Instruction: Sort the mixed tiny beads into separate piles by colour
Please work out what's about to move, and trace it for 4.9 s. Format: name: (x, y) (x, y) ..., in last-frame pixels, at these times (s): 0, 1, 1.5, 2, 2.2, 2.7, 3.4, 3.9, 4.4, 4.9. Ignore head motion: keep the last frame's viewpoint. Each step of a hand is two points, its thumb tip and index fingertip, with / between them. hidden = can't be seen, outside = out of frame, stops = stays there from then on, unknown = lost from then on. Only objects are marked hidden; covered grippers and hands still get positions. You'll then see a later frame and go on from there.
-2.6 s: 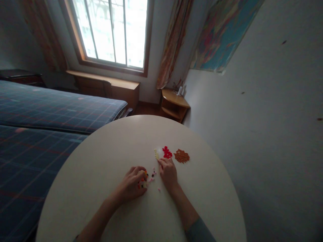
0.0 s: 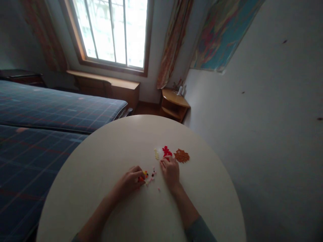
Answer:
tiny pale yellow bead: hidden hidden hidden hidden hidden (143, 172) (146, 171) (148, 170) (159, 161) (158, 162)
left hand: (143, 180)/(144, 181) (141, 180)/(143, 183) (141, 180)/(142, 182) (141, 181)/(141, 183) (141, 179)/(142, 183) (144, 172)/(141, 175) (147, 173)/(145, 174) (146, 172)/(147, 173) (144, 177)/(144, 176) (143, 178)/(144, 177)
right hand: (162, 161)/(161, 162) (163, 162)/(160, 163) (163, 162)/(159, 159) (162, 162)/(158, 160) (163, 162)/(158, 160) (153, 167)/(148, 164) (147, 172)/(147, 172) (150, 171)/(148, 171) (160, 164)/(157, 162) (160, 164)/(157, 164)

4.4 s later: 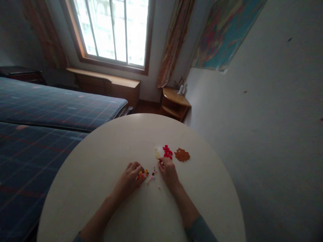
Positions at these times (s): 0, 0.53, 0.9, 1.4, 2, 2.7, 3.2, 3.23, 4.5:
left hand: (144, 175)/(145, 174) (143, 176)/(144, 175) (143, 177)/(144, 176) (143, 176)/(143, 177) (140, 176)/(143, 177) (135, 178)/(140, 175) (137, 175)/(139, 177) (138, 174)/(139, 177) (141, 174)/(141, 174)
right hand: (161, 162)/(158, 161) (160, 163)/(157, 163) (162, 163)/(159, 166) (162, 162)/(158, 163) (162, 162)/(157, 161) (163, 162)/(158, 161) (162, 162)/(158, 162) (162, 162)/(158, 162) (146, 173)/(143, 173)

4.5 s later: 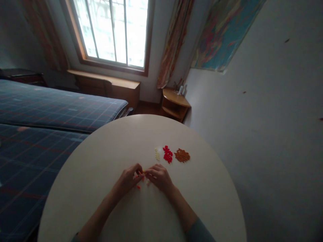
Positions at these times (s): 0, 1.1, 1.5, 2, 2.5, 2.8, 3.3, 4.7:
tiny red bead: (143, 173) (162, 161) hidden hidden hidden hidden hidden hidden
left hand: (141, 175)/(141, 174) (142, 174)/(144, 174) (139, 173)/(141, 173) (134, 178)/(135, 178) (131, 183)/(133, 181) (133, 182)/(135, 182) (135, 181)/(137, 183) (137, 176)/(136, 174)
right hand: (146, 174)/(143, 174) (163, 161)/(163, 162) (164, 163)/(161, 163) (164, 163)/(159, 161) (163, 163)/(159, 161) (164, 162)/(160, 160) (164, 163)/(159, 160) (157, 164)/(155, 164)

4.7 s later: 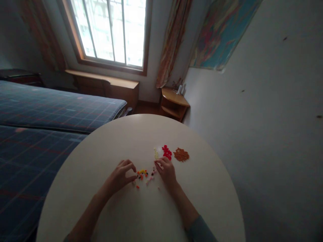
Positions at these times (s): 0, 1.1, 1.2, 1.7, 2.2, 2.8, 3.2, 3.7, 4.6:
tiny pale yellow bead: hidden hidden hidden hidden hidden (135, 172) (141, 171) (143, 173) (151, 165)
left hand: (136, 176)/(135, 173) (132, 179)/(134, 181) (133, 179)/(134, 181) (133, 173)/(133, 175) (133, 173)/(133, 175) (133, 173)/(135, 170) (141, 172)/(139, 164) (142, 175)/(141, 168) (139, 170)/(138, 169)
right hand: (156, 163)/(154, 163) (156, 167)/(155, 166) (157, 165)/(156, 164) (162, 164)/(157, 165) (161, 164)/(155, 162) (162, 164)/(156, 162) (148, 171)/(142, 170) (144, 173)/(143, 174) (152, 165)/(151, 166)

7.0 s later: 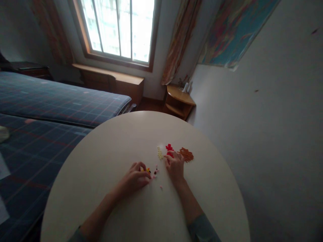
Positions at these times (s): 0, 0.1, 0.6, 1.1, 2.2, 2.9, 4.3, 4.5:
tiny red bead: hidden hidden hidden hidden (146, 168) (160, 158) hidden hidden
left hand: (146, 180)/(150, 179) (146, 180)/(151, 181) (149, 181)/(150, 183) (149, 180)/(150, 181) (145, 169)/(143, 169) (141, 167)/(140, 168) (134, 175)/(133, 178) (134, 175)/(133, 178)
right hand: (167, 158)/(164, 156) (167, 158)/(164, 156) (167, 158)/(164, 157) (167, 158)/(164, 157) (148, 168)/(147, 169) (160, 158)/(159, 159) (168, 157)/(166, 156) (169, 158)/(166, 159)

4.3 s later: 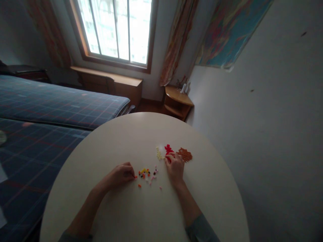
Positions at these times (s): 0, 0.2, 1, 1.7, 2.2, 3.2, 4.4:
tiny red bead: (135, 177) (136, 177) (136, 177) (134, 169) (142, 167) (164, 157) hidden
left hand: (134, 177)/(133, 179) (134, 177)/(133, 179) (133, 176)/(133, 179) (132, 169)/(132, 170) (142, 169)/(137, 164) (140, 168)/(141, 167) (141, 172)/(143, 168)
right hand: (167, 157)/(166, 157) (168, 159)/(166, 160) (166, 159)/(163, 158) (168, 158)/(164, 158) (147, 169)/(144, 167) (164, 158)/(163, 158) (166, 161)/(161, 162)

